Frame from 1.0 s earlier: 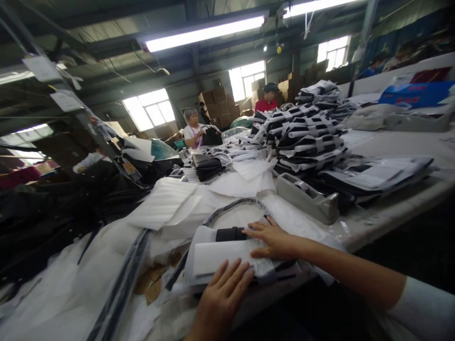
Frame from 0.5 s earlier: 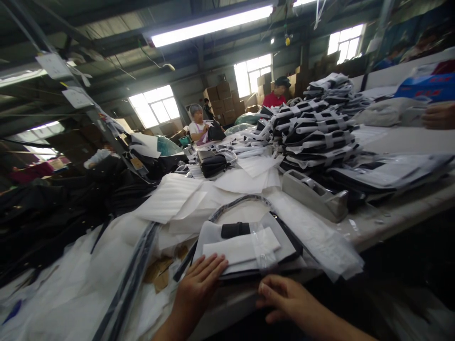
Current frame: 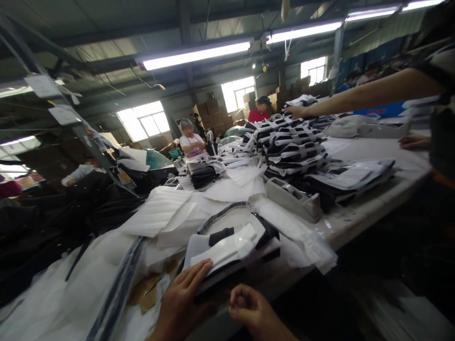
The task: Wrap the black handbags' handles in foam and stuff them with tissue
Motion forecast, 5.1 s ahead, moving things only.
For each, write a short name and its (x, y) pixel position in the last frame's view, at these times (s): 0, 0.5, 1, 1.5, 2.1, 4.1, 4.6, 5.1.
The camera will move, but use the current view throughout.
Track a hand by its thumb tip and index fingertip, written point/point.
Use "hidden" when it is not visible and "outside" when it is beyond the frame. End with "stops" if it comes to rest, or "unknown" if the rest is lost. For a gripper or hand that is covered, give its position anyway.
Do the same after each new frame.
black handbag wrapped in white foam: (229, 249) (227, 237) (222, 231) (218, 231) (223, 230) hidden hidden (242, 248)
narrow white foam strip: hidden hidden hidden (262, 260) hidden hidden hidden (215, 223)
left hand: (209, 293)/(211, 263) (212, 275)/(212, 253) (205, 260)/(201, 238) (203, 257)/(194, 236) (207, 262)/(199, 238) unknown
right hand: (230, 314)/(236, 306) (253, 276)/(245, 271) (284, 250)/(280, 244) (265, 268)/(259, 270) (243, 250)/(235, 233) (218, 222)/(218, 218) (217, 227)/(217, 223) (209, 212)/(209, 212)

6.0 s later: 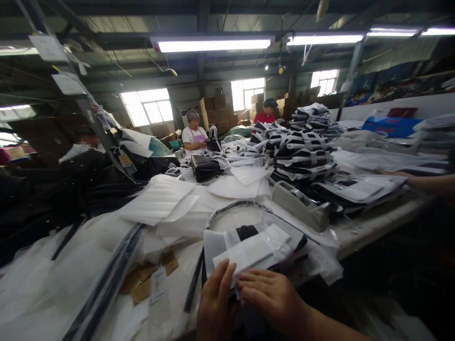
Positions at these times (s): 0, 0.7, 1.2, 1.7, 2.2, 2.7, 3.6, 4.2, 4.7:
black handbag wrapped in white foam: (249, 249) (251, 250) (251, 251) (253, 250) (252, 251) (256, 250) (258, 245) (252, 245) (251, 243)
narrow white foam strip: (236, 270) (240, 277) (239, 270) (241, 271) (247, 293) (253, 312) (249, 304) (237, 258) (237, 256)
left hand: (233, 288)/(232, 269) (236, 291)/(238, 274) (240, 292)/(237, 269) (233, 284)/(240, 273) (231, 300)/(245, 286) (233, 296)/(243, 286) (234, 286)/(243, 278) (232, 289)/(241, 273) (233, 273)/(239, 274)
right hand: (245, 300)/(238, 297) (248, 298)/(243, 273) (246, 279)/(240, 272) (247, 278)/(239, 272) (270, 306)/(253, 300) (259, 315)/(251, 316) (264, 316)/(251, 316) (250, 265)/(240, 270) (245, 259)/(244, 264)

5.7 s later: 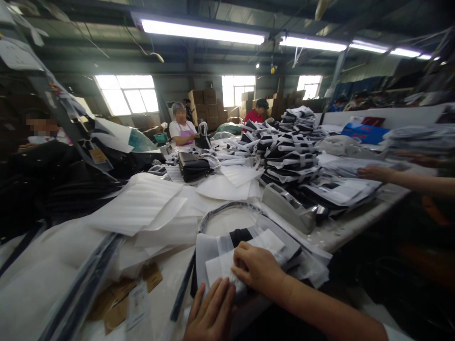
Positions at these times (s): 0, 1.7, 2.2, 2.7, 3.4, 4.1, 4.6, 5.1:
black handbag wrapped in white foam: (243, 254) hidden hidden hidden (229, 260) stops
right hand: (235, 269)/(237, 268) (327, 215)/(323, 219) (321, 218)/(320, 222) (333, 235)/(329, 235) (240, 317)/(242, 310) unknown

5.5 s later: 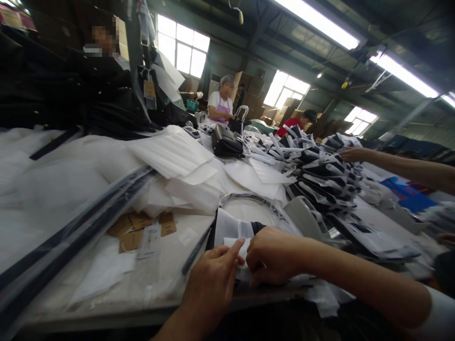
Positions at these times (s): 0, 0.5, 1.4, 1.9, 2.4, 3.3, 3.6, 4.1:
black handbag wrapped in white foam: (252, 244) (251, 244) (265, 260) (267, 252) (269, 255) (263, 252) (266, 254) (271, 248)
narrow white foam strip: (244, 246) (242, 233) (247, 255) (250, 271) (251, 269) (250, 259) (252, 262) (255, 250)
left hand: (233, 265)/(245, 239) (229, 266)/(241, 243) (232, 262)/(240, 238) (232, 263)/(242, 238) (233, 264)/(244, 241) (230, 290)/(257, 282) (237, 292)/(260, 279) (254, 279)/(265, 268)

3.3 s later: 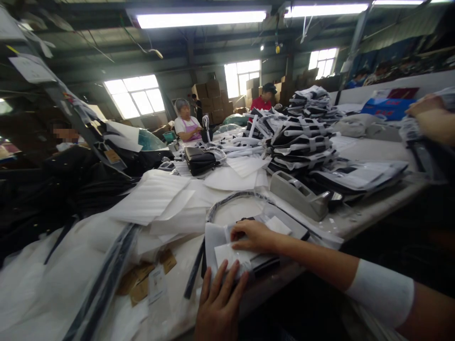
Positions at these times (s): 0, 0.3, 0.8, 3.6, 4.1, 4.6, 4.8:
black handbag wrapped in white foam: (250, 244) (253, 246) (254, 238) hidden hidden (243, 198) (246, 209)
narrow white foam strip: (240, 258) (242, 259) (240, 248) hidden hidden hidden hidden
coiled plastic-wrapped strap: hidden hidden hidden (167, 164) (163, 148) (184, 167) (181, 185)
left hand: (230, 294)/(249, 275) (236, 292)/(247, 272) (242, 274)/(249, 260) (174, 170)/(171, 168) (168, 152)/(165, 151) (170, 166)/(179, 166) (160, 187)/(170, 184)
right hand: (235, 248)/(232, 243) (234, 249)/(233, 243) (237, 239)/(233, 240) unknown

